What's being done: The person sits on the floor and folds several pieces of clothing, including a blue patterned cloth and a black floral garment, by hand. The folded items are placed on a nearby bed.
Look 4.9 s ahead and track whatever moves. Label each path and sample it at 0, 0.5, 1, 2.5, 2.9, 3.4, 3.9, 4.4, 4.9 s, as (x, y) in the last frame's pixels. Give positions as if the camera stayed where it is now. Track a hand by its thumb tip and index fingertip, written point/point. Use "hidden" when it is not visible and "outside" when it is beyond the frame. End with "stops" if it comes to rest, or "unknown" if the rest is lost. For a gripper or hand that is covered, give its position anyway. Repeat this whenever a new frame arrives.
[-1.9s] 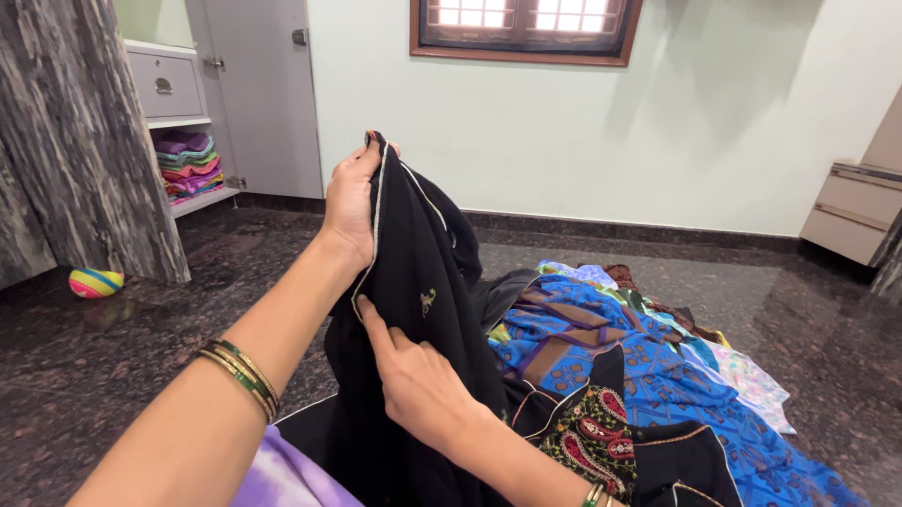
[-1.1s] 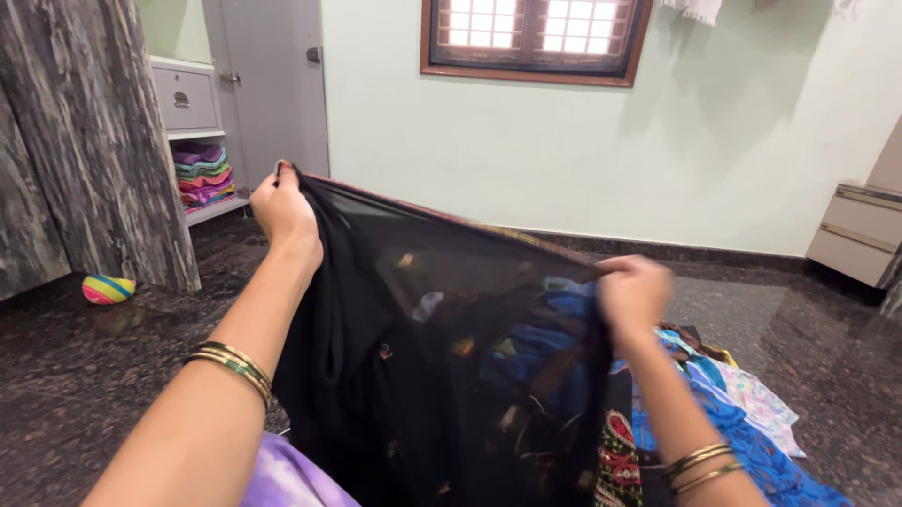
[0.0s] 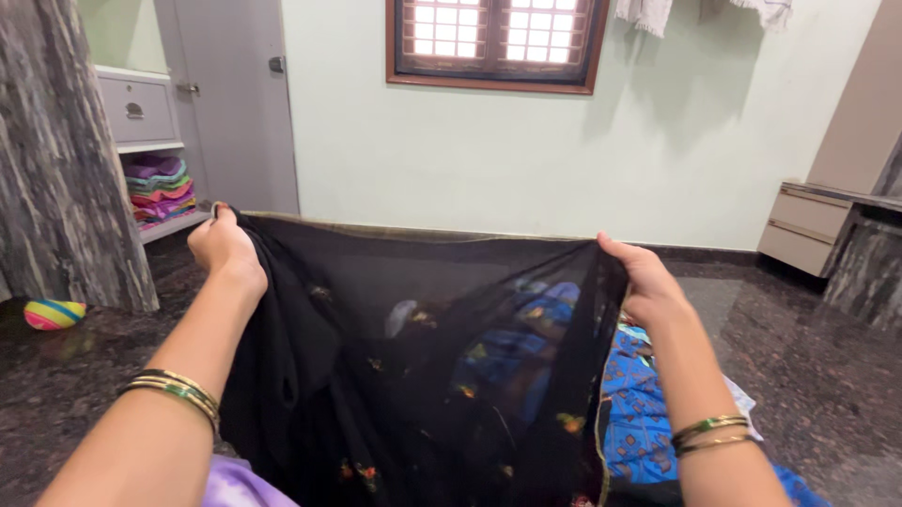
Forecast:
black embroidered floral garment: (420, 366) (445, 387) (451, 389) (422, 364) (457, 377) (528, 441) (459, 398) stops
left hand: (224, 199)/(243, 215) (454, 232)/(466, 246) (449, 252)/(477, 250) (291, 212)/(296, 231) (548, 291)/(542, 284) (502, 241)/(515, 255) (428, 220)/(440, 235) (432, 230)/(430, 228) (442, 253)/(459, 253)
right hand: (602, 238)/(593, 250) (474, 247)/(467, 259) (470, 246)/(463, 253) (602, 270)/(600, 271) (628, 185)/(623, 184) (555, 229)/(553, 219) (450, 279)/(456, 270) (470, 272)/(462, 274) (507, 272)/(503, 285)

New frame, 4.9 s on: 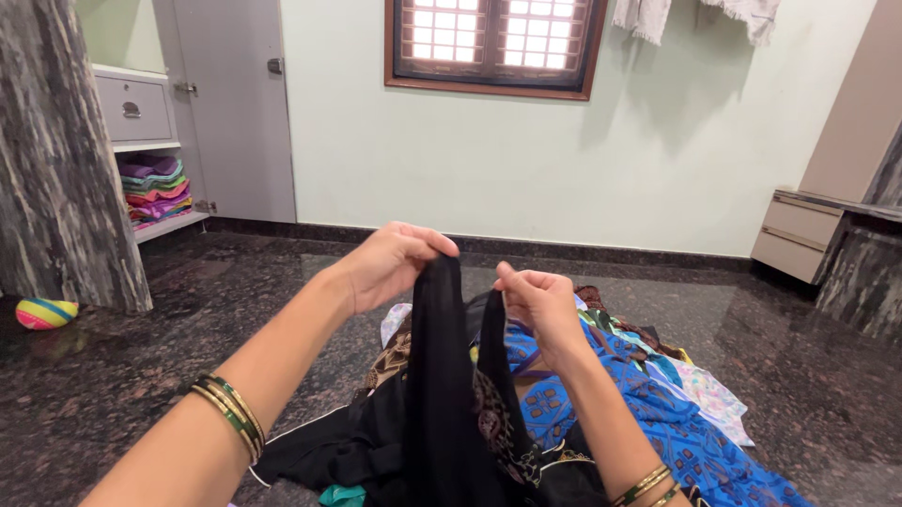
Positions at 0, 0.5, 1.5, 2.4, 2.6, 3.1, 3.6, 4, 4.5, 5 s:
black embroidered floral garment: (448, 401) (451, 405) (438, 412) (439, 408) (441, 386) (430, 380) (418, 389) (396, 371) (456, 299) (403, 374)
left hand: (437, 255)/(454, 255) (473, 275)/(487, 257) (463, 274)/(463, 270) (449, 250)/(446, 251) (416, 201)/(416, 202) (394, 183)/(392, 184) (421, 188)/(421, 189) (295, 143)/(293, 144) (206, 131)/(199, 129) (344, 156)/(343, 155)
right hand: (502, 275)/(498, 288) (486, 281)/(501, 263) (482, 285)/(501, 273) (460, 297)/(472, 281) (471, 302)/(480, 291) (461, 320)/(456, 311) (430, 359)/(432, 342) (448, 464)/(475, 447) (656, 191)/(650, 180) (524, 367)/(521, 356)

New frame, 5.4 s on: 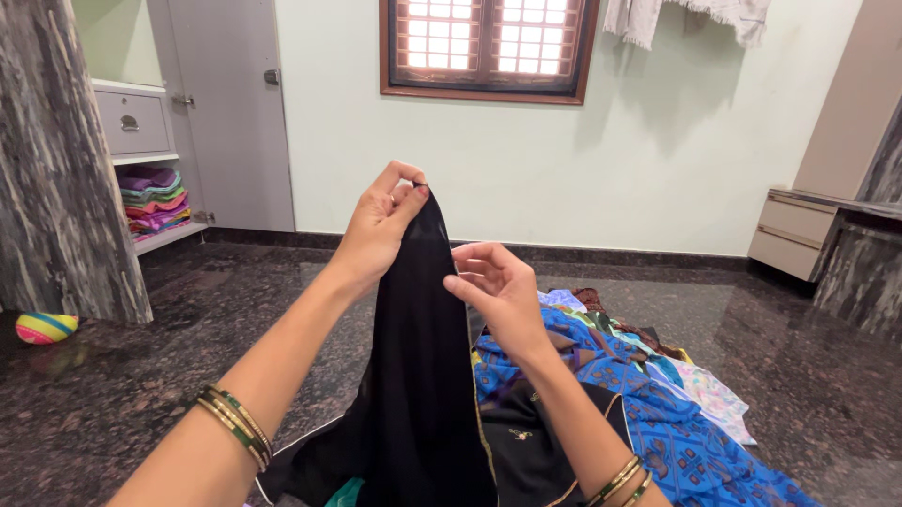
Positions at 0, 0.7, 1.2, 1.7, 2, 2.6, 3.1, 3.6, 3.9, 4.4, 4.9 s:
black embroidered floral garment: (423, 373) (417, 366) (421, 364) (412, 362) (409, 363) (412, 377) (424, 406) (412, 361) (401, 368) (404, 369) (395, 371)
left hand: (426, 188)/(425, 189) (406, 170)/(404, 173) (350, 145)/(346, 147) (285, 131)/(279, 137) (281, 135)/(276, 141) (272, 169)/(277, 178) (459, 306)/(431, 320) (304, 165)/(322, 180) (300, 160)/(315, 176) (390, 175)/(398, 193) (392, 168)/(400, 193)
right hand: (451, 282)/(454, 260) (449, 312)/(455, 290) (469, 316)/(478, 311) (491, 304)/(492, 299) (496, 302)/(498, 299) (481, 315)/(476, 315) (456, 293)/(450, 288) (483, 361)/(479, 336) (516, 305)/(522, 293) (464, 325)/(474, 304) (455, 330)/(472, 319)

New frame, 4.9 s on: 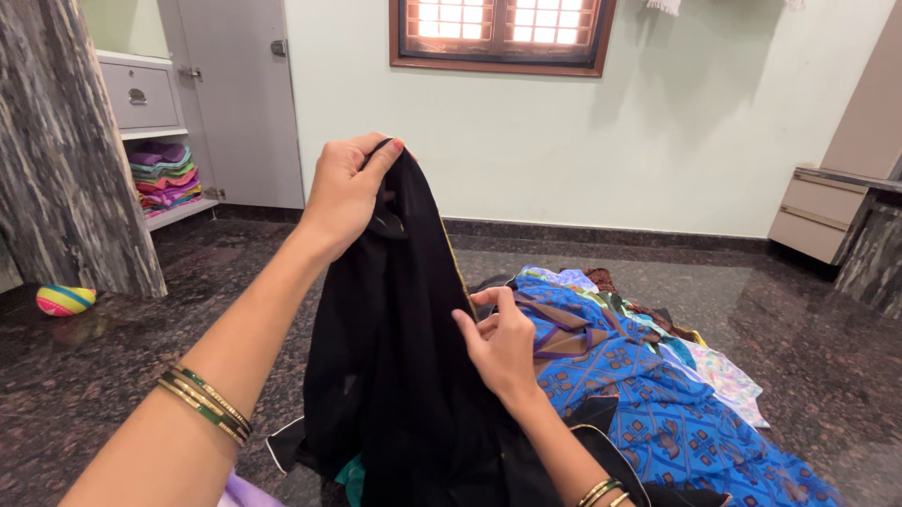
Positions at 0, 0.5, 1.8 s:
left hand: (399, 142)/(407, 170) (398, 136)/(405, 166) (320, 118)/(330, 150)
right hand: (463, 312)/(480, 300) (469, 314)/(480, 305) (506, 281)/(510, 276)

